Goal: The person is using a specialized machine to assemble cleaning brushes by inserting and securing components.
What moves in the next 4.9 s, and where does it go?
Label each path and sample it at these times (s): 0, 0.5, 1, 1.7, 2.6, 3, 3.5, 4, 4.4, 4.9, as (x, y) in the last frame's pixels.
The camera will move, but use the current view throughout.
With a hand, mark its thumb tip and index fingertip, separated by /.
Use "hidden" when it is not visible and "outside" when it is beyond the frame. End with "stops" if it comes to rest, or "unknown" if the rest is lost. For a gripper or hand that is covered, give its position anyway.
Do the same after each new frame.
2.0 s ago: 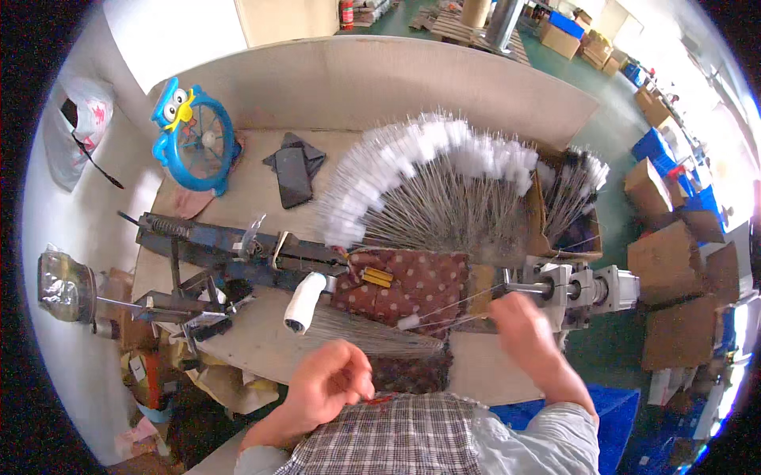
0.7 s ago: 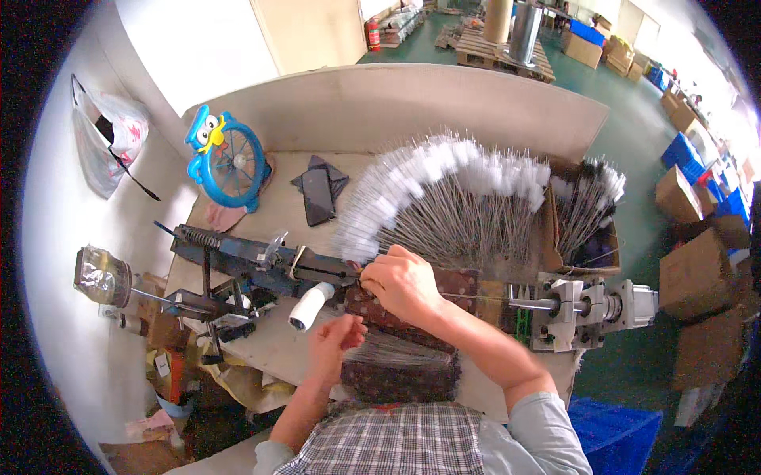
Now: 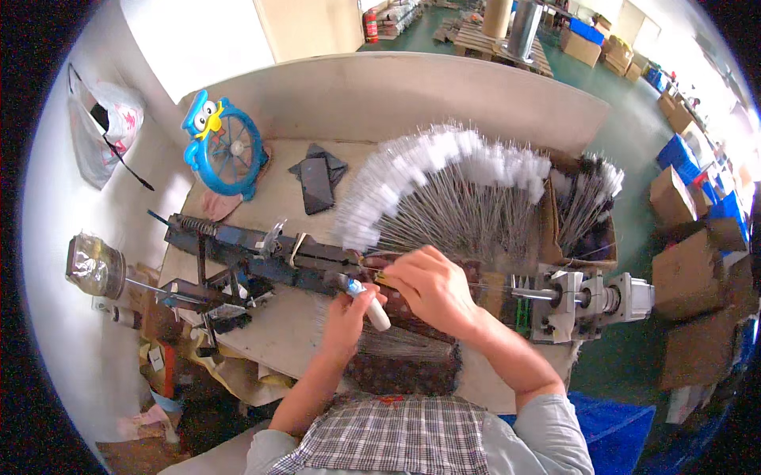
small yellow brass tool: (383, 278) (388, 290) (384, 298) (433, 279) (378, 267) (382, 273) (375, 267) stops
tuft of white bristles: hidden hidden (262, 300) (421, 283) (371, 272) stops
left hand: (374, 294)/(373, 298) (353, 307)/(343, 302) (254, 306)/(261, 308) (414, 284)/(424, 286) (377, 276)/(389, 283) (348, 271)/(376, 270) (368, 277)/(371, 274) (378, 277)/(381, 271) (358, 275)/(376, 271) (362, 276)/(373, 274)
right hand: (394, 282)/(392, 276) (397, 296)/(391, 285) (399, 301)/(389, 289) (446, 283)/(446, 269) (393, 271)/(396, 267) (380, 280)/(385, 263) (387, 286)/(379, 270) (398, 286)/(392, 270) (394, 284)/(391, 266) (386, 281)/(383, 260)

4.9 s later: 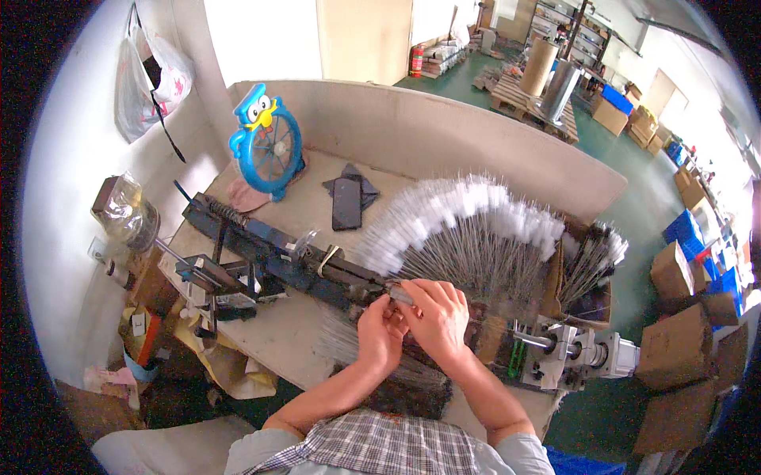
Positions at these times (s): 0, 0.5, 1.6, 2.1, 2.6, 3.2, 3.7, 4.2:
white lever handle: (381, 323) (381, 323) (381, 323) (381, 323) (381, 323) (335, 298) (379, 317) (379, 317)
small yellow brass tool: (400, 289) (404, 289) (407, 305) (407, 305) (407, 305) (407, 305) (407, 305) hidden
white-bristled wire brush: hidden hidden (463, 304) (463, 316) (463, 316) (463, 316) (465, 332) hidden
white-bristled wire brush: hidden hidden hidden (406, 353) (416, 353) (425, 352) (492, 310) (454, 315)
tuft of white bristles: (400, 294) (399, 294) (420, 296) (420, 296) (420, 296) (420, 296) (417, 340) hidden
left hand: (382, 296)/(393, 296) (400, 300)/(401, 296) (363, 301)/(392, 300) (203, 316)/(215, 316) (235, 329)/(243, 324) (323, 290)/(348, 306) (494, 329)/(491, 320) (446, 305)/(455, 292)
right hand: (405, 304)/(407, 285) (416, 308)/(416, 294) (438, 325)/(442, 310) (444, 366)/(446, 367) (457, 365)/(457, 361) (473, 373)/(468, 362) (520, 319)/(520, 307) (498, 327)/(498, 326)

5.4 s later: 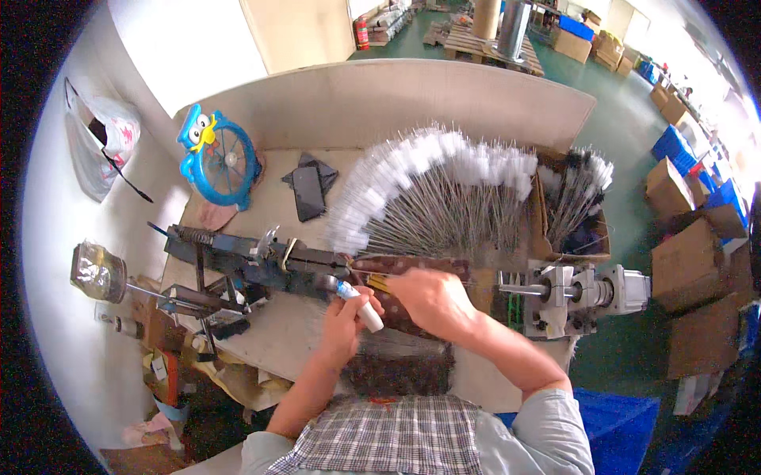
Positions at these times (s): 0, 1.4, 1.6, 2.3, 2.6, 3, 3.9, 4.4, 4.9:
white lever handle: (361, 306) (309, 298) stops
small yellow brass tool: (378, 283) (409, 266) (418, 277) (374, 266) (381, 271) hidden hidden hidden (380, 264)
tuft of white bristles: hidden (368, 288) (398, 277) (368, 269) (363, 273) (362, 271) (364, 272) (365, 272) (374, 272)
left hand: (369, 297)/(372, 297) (368, 298)/(379, 300) (397, 283)/(407, 285) (366, 274)/(378, 279) (349, 271)/(375, 273) (367, 277)/(371, 276) (359, 276)/(370, 274) (356, 277)/(366, 274) (361, 274)/(377, 270)
right hand: (404, 293)/(394, 283) (422, 271)/(424, 260) (433, 281)/(432, 268) (381, 270)/(382, 263) (376, 275)/(379, 263) (379, 285)/(374, 270) (377, 285)/(371, 268) (379, 282)/(374, 267) (385, 282)/(385, 259)

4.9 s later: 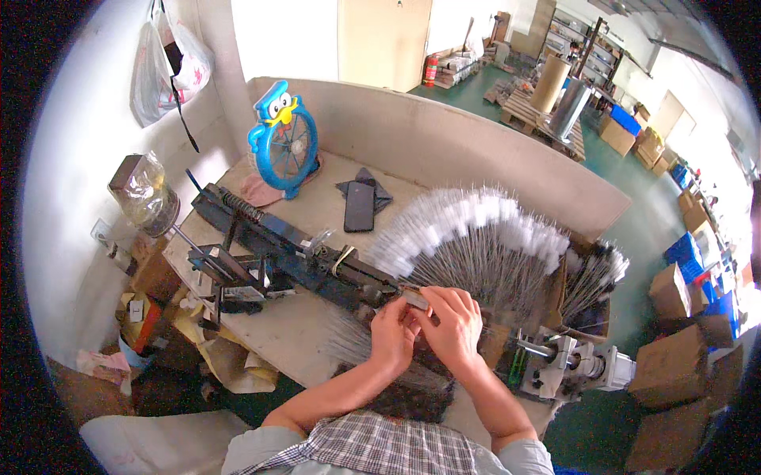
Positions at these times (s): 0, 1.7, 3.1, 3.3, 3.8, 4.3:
small yellow brass tool: (416, 294) (418, 322) stops
white-bristled wire brush: (446, 303) (446, 303) (461, 319) (483, 267) hidden hidden
white-bristled wire brush: hidden hidden hidden hidden (456, 334) (460, 301)
tuft of white bristles: (415, 299) (424, 304) (430, 311) hidden hidden hidden
left hand: (396, 298)/(411, 299) (263, 320)/(274, 321) (497, 334)/(505, 323) (511, 301)/(516, 296) (462, 354)/(476, 342) (403, 360)/(407, 354)
right hand: (421, 312)/(428, 291) outside (450, 385)/(444, 375) (451, 384)/(447, 373) (482, 367)/(481, 358) (510, 326)/(511, 318)

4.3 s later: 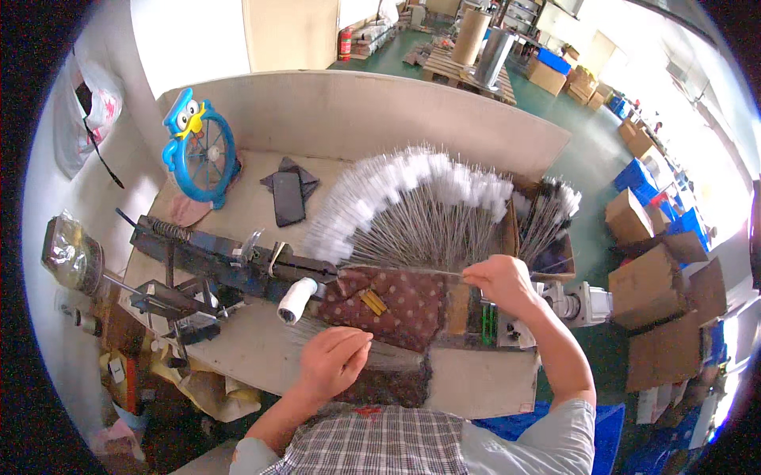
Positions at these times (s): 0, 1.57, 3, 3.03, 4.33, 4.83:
white lever handle: (297, 299) (336, 304) stops
small yellow brass tool: (373, 300) (365, 298) (399, 285) (401, 286) hidden hidden
white-bristled wire brush: (410, 270) (377, 282) (377, 282) (377, 282) hidden hidden
tuft of white bristles: hidden hidden (382, 282) (386, 282) (348, 279) (356, 277)
left hand: (366, 346)/(367, 339) (353, 313)/(345, 312) (378, 293)/(384, 296) (381, 291)/(387, 295) (325, 284)/(346, 285) (350, 284)/(353, 284)
right hand: (467, 284)/(466, 275) (374, 311)/(370, 300) (413, 290)/(413, 278) (415, 291)/(415, 279) (350, 289)/(353, 268) (372, 297)/(368, 282)

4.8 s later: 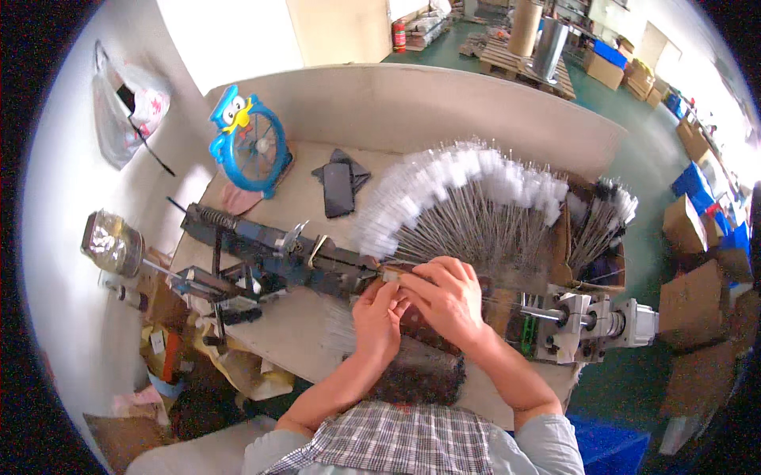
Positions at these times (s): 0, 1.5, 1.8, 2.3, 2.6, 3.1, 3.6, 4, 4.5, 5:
white lever handle: (372, 307) (372, 307) (372, 307) (372, 307) (372, 307) (372, 307) (401, 315) (330, 296) stops
small yellow brass tool: hidden hidden (399, 272) (402, 291) stops
white-bristled wire brush: hidden hidden hidden (448, 290) (448, 299) (448, 299) (448, 299) (448, 299) (477, 310) hidden
thin folded metal wire: hidden hidden hidden hidden (407, 341) (421, 337) (442, 339) stops
left hand: (391, 281)/(394, 282) (389, 284)/(393, 277) (380, 282)/(394, 279) (365, 291)/(389, 285) (295, 317)/(302, 312) (205, 325)/(215, 324) (410, 301)/(426, 310) (357, 342)/(379, 366) (507, 307)/(516, 293) (472, 301)/(484, 288)
right hand: (412, 297)/(407, 282) (407, 290)/(405, 268) (425, 297)/(428, 280) (437, 308)/(439, 296) (444, 353)/(445, 347) (463, 346)/(464, 342) (468, 353)/(462, 343) (523, 340)/(519, 331) (473, 358)/(474, 355) (491, 364)/(489, 349)

